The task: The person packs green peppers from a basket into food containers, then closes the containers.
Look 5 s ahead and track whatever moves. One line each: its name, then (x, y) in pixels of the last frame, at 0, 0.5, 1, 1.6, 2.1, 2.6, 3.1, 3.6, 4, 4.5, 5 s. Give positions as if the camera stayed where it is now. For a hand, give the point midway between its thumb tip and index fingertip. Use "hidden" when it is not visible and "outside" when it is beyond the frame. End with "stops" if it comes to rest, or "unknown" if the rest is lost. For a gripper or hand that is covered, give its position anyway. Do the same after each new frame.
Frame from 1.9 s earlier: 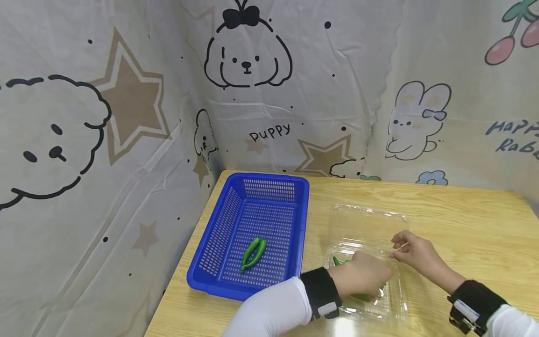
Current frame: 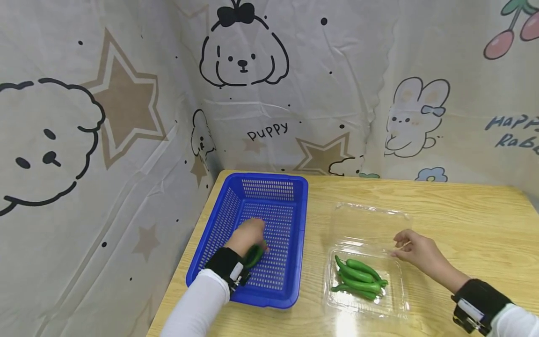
pair of green peppers: (255, 255) (257, 253) (259, 251) (262, 250) (275, 245) (301, 248) (342, 260) (377, 279) (379, 288) (378, 294) (378, 297)
left hand: (260, 241) (254, 246) (253, 249) (255, 251) (268, 246) (291, 250) (326, 263) (361, 278) (364, 280) (364, 280) (365, 286)

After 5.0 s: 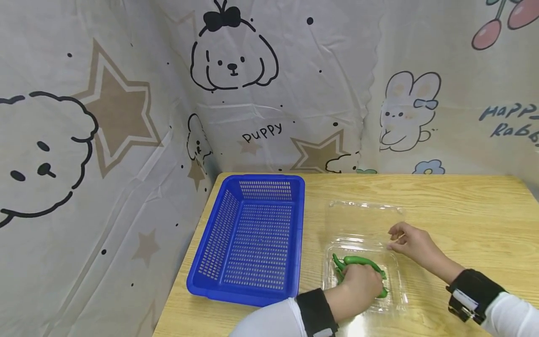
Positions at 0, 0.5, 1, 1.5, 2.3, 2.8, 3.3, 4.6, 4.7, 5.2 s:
pair of green peppers: (377, 293) (369, 299) (361, 295) (361, 295) (361, 295) (361, 295) (361, 295) (361, 295) (361, 295) (359, 291)
clear plastic clamshell container: (365, 257) (365, 257) (365, 257) (364, 259) (363, 260) (362, 268) (365, 272) stops
left hand: (364, 283) (362, 285) (331, 212) (323, 205) (322, 210) (321, 227) (323, 262) (317, 288) stops
right hand: (379, 237) (378, 238) (378, 237) (377, 238) (390, 273) (388, 296) (390, 292) (395, 303) (393, 302) (391, 302)

